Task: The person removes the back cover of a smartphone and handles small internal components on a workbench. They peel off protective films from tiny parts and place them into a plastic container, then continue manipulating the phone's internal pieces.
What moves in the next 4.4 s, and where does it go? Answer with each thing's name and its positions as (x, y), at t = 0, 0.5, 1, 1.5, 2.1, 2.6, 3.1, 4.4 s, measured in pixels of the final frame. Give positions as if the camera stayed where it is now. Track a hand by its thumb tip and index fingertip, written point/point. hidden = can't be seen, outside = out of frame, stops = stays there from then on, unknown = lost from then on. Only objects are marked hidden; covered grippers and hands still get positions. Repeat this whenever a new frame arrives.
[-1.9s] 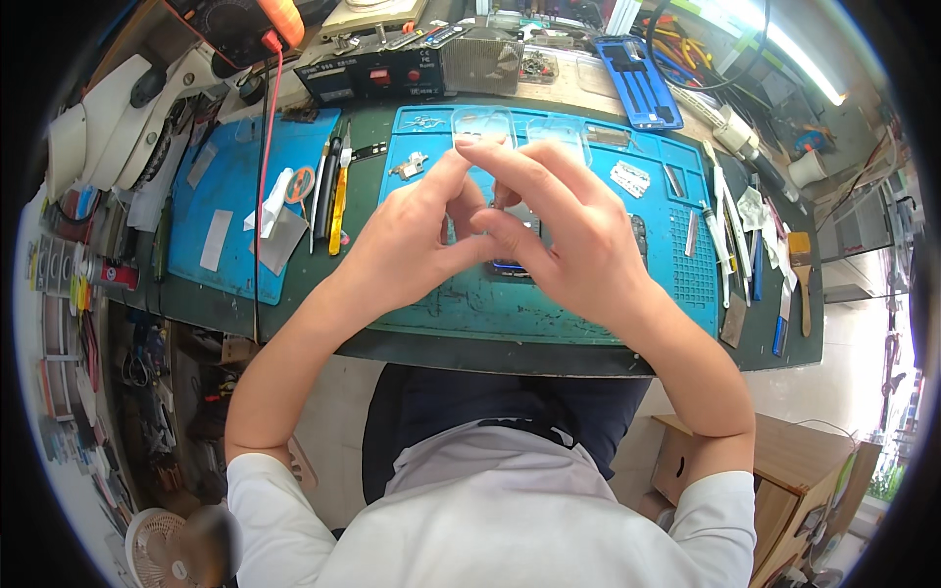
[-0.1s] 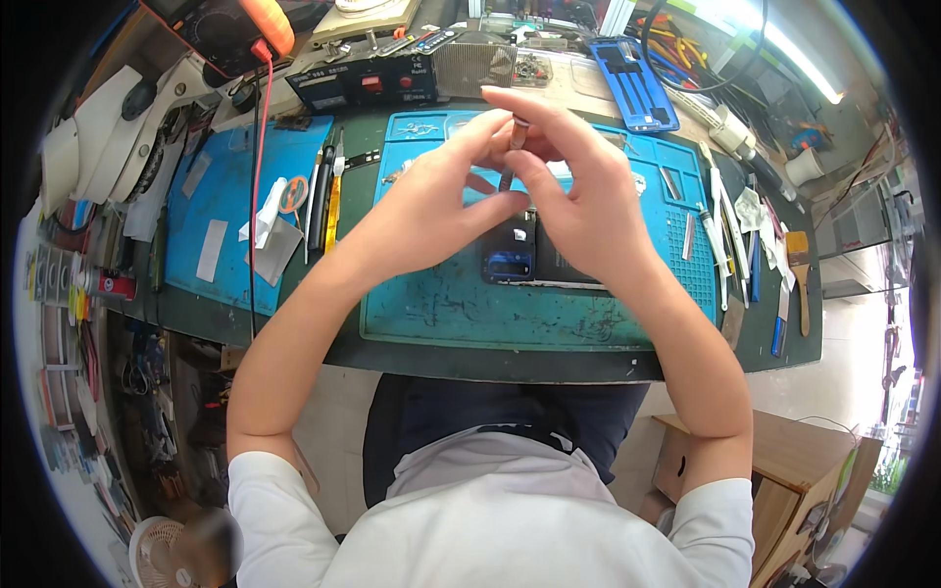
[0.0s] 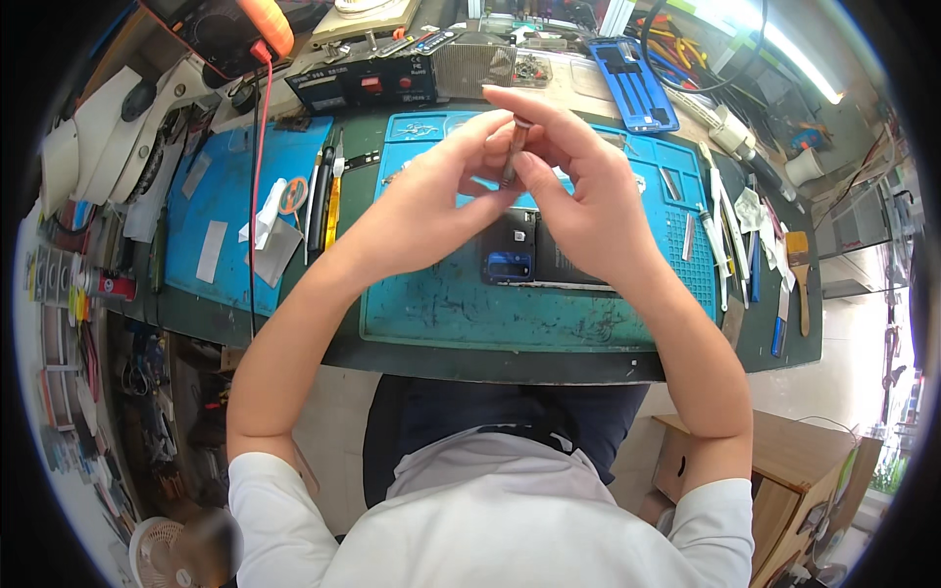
small metal precision screwdriver: (513, 153) (511, 151) (562, 125) (521, 177) (510, 169) (504, 168) (504, 160) (526, 167)
left hand: (517, 193)/(525, 124) (509, 199)/(508, 136) (503, 176)/(496, 165) (500, 157)/(506, 152) (503, 204)/(510, 151) (513, 206)/(511, 142) (502, 209)/(504, 142) (476, 217)/(479, 207)
right hand: (506, 176)/(484, 104) (516, 162)/(487, 95) (569, 126)/(567, 49) (524, 180)/(508, 109) (505, 179)/(475, 120) (504, 177)/(477, 110) (508, 172)/(475, 105) (526, 173)/(514, 96)

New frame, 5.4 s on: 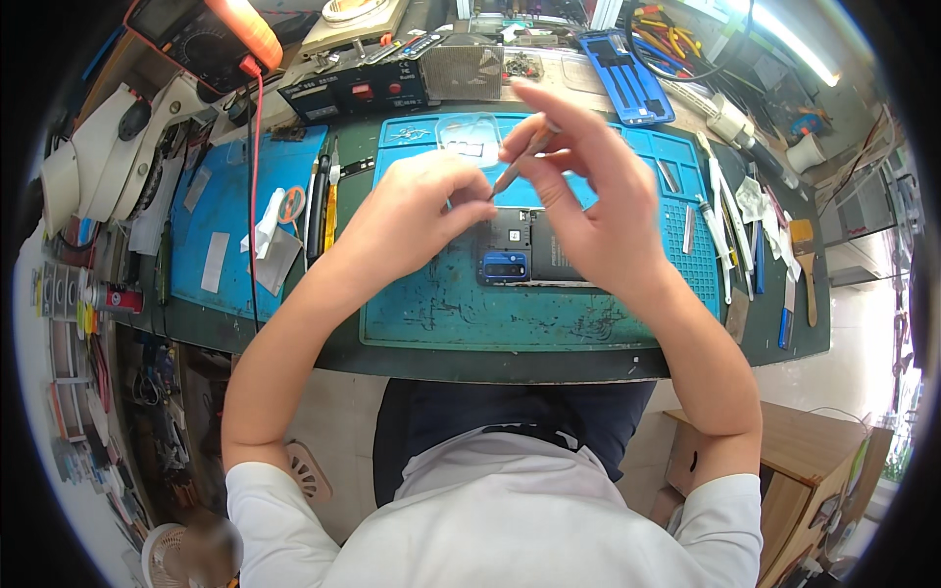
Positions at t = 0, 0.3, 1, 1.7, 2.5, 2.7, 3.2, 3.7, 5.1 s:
small metal precision screwdriver: (520, 162) (538, 191) (512, 218) (485, 247) (487, 236) (495, 233) (558, 217) (521, 231) (517, 236)
left hand: (483, 214)/(477, 197) (528, 157)/(528, 146) (474, 273)/(494, 189) (499, 278)/(494, 172) (496, 278)/(487, 196) (494, 288)/(486, 242) (520, 155)/(527, 143) (486, 181)/(506, 155) (514, 274)/(527, 180)
right hand: (530, 160)/(515, 80) (545, 189)/(516, 113) (485, 263)/(444, 220) (496, 249)/(438, 194) (494, 243)/(441, 180) (499, 239)/(453, 171) (551, 218)/(535, 134) (516, 246)/(483, 187) (513, 252)/(477, 189)

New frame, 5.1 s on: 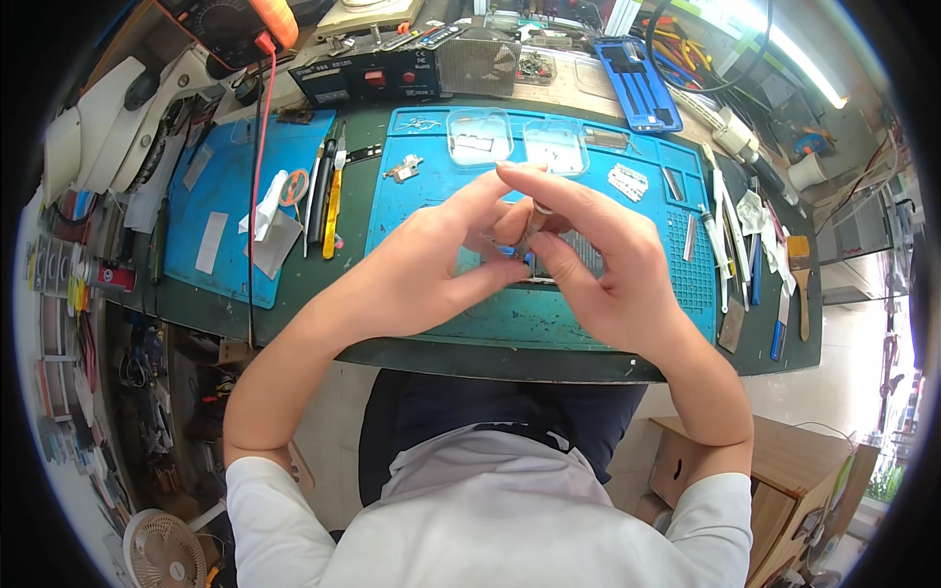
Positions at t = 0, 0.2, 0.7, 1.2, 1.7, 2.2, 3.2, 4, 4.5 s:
small metal precision screwdriver: (531, 231) (535, 232) (533, 228) (539, 228) (569, 200) (523, 213) (505, 210) (693, 182) (675, 188)
left hand: (522, 269)/(542, 178) (523, 269)/(541, 183) (519, 275)/(533, 194) (521, 283)/(528, 217) (535, 161)/(543, 144) (473, 164)/(498, 139) (495, 262)/(502, 195) (545, 137)/(553, 126) (558, 283)/(587, 200)
right hand: (524, 247)/(495, 181) (534, 239)/(500, 175) (530, 240)/(497, 169) (536, 239)/(507, 163) (566, 203)/(579, 118) (520, 222)/(498, 155) (509, 220)/(473, 145) (699, 173)/(718, 112) (673, 187)/(688, 128)

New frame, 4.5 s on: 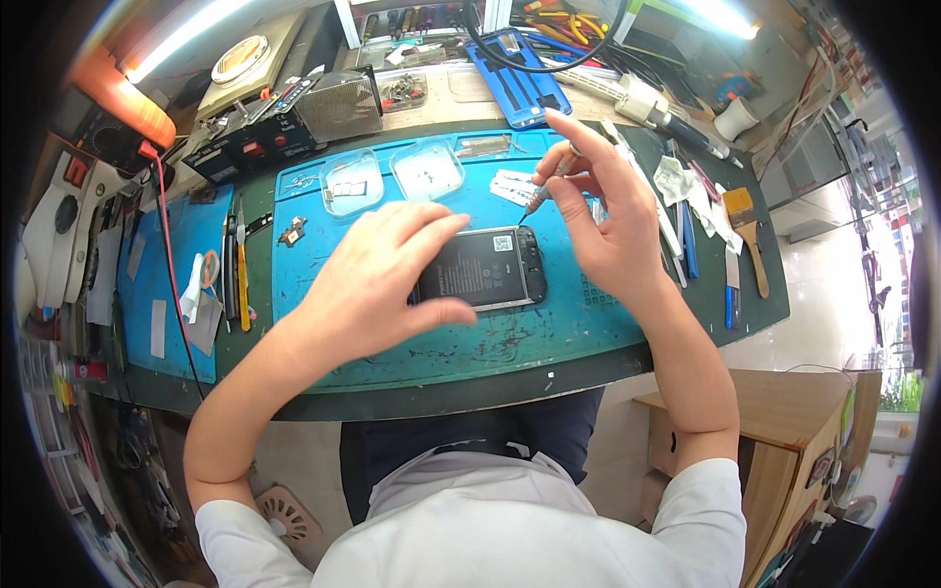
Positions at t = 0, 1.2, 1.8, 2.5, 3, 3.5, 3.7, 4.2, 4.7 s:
small metal precision screwdriver: (550, 182) (501, 207) (499, 207) (505, 202) (499, 191) (490, 201) (491, 200) (492, 190) (534, 178)
left hand: (456, 309)/(464, 220) (459, 257)/(480, 241) (460, 260)/(481, 242) (509, 232)/(505, 159) (512, 232)/(506, 155) (498, 232)/(491, 169) (500, 237)/(491, 172) (492, 238)/(494, 167) (443, 200)/(442, 188)
right hand: (553, 180)/(547, 113) (502, 202)/(470, 146) (507, 200)/(473, 157) (492, 203)/(467, 157) (508, 190)/(478, 144) (491, 204)/(465, 148) (487, 200)/(463, 141) (492, 206)/(462, 133) (536, 175)/(530, 96)

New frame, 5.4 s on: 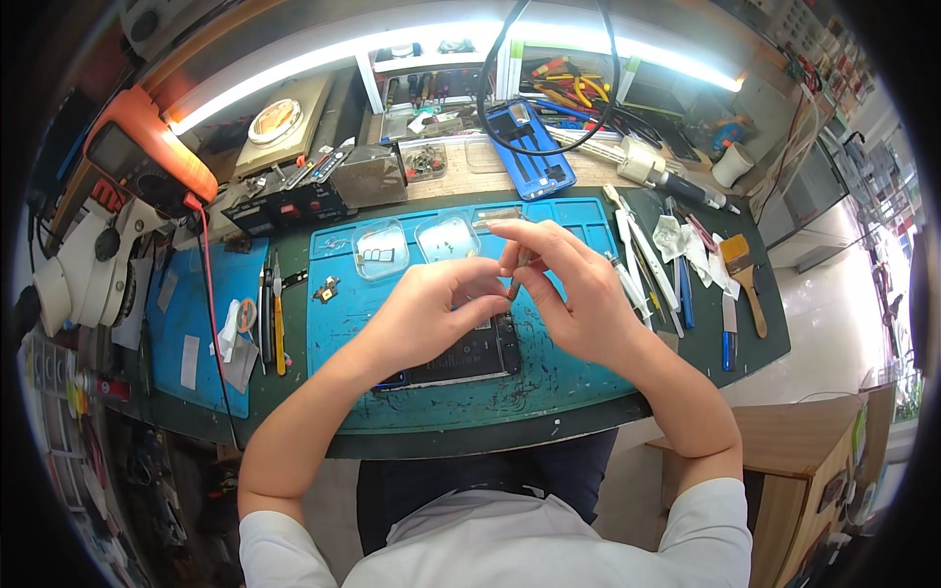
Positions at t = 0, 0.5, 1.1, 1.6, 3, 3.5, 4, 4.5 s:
small metal precision screwdriver: (519, 272) hidden hidden hidden hidden hidden hidden (509, 299)
left hand: (500, 303)/(506, 283) (504, 306)/(515, 250) (504, 305)/(503, 243) (502, 312)/(507, 248) (467, 292)/(485, 239) (503, 332)/(512, 237) (509, 336)/(518, 244) (511, 335)/(522, 259)
right hand: (524, 270)/(493, 224) (508, 292)/(489, 243) (511, 277)/(484, 220) (501, 289)/(478, 225) (506, 303)/(470, 263) (501, 317)/(473, 270) (499, 319)/(469, 264) (498, 323)/(472, 262)

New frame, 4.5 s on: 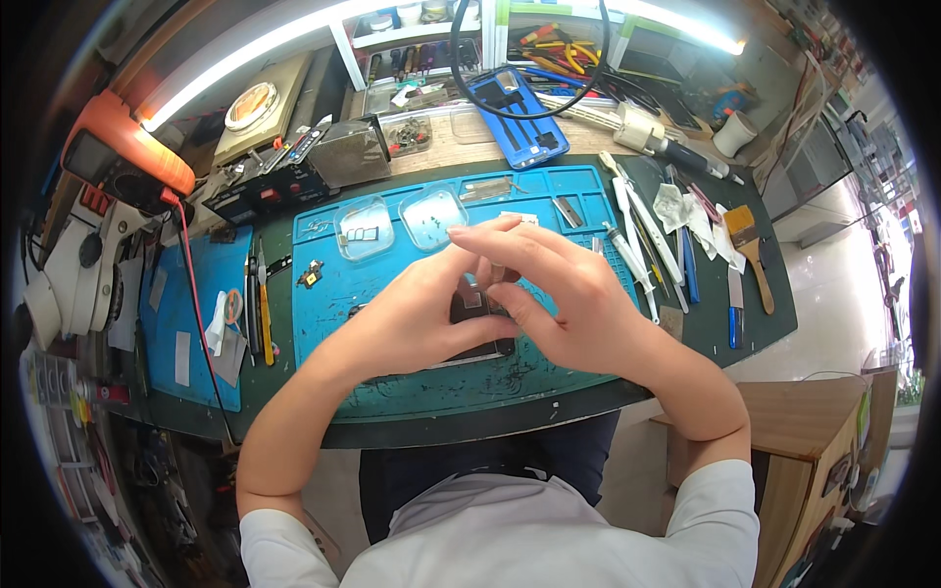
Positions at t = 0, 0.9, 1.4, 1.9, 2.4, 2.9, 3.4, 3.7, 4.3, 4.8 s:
small metal precision screwdriver: (497, 275) (517, 252) (503, 268) (503, 267) (502, 266) (502, 265) (507, 259) (504, 266) (500, 268) (520, 260)
left hand: (503, 314)/(513, 232) (422, 220)/(417, 212) (483, 294)/(496, 256) (508, 301)/(502, 257) (499, 304)/(495, 260) (501, 317)/(491, 279) (484, 311)/(485, 291) (486, 309)/(484, 292) (508, 305)/(499, 264) (493, 311)/(489, 294)
right hand: (488, 301)/(454, 236) (514, 260)/(480, 195) (505, 273)/(469, 226) (509, 274)/(464, 220) (506, 272)/(459, 221) (509, 273)/(464, 214) (505, 274)/(468, 211) (500, 275)/(465, 220) (495, 292)/(459, 226) (524, 259)/(483, 193)

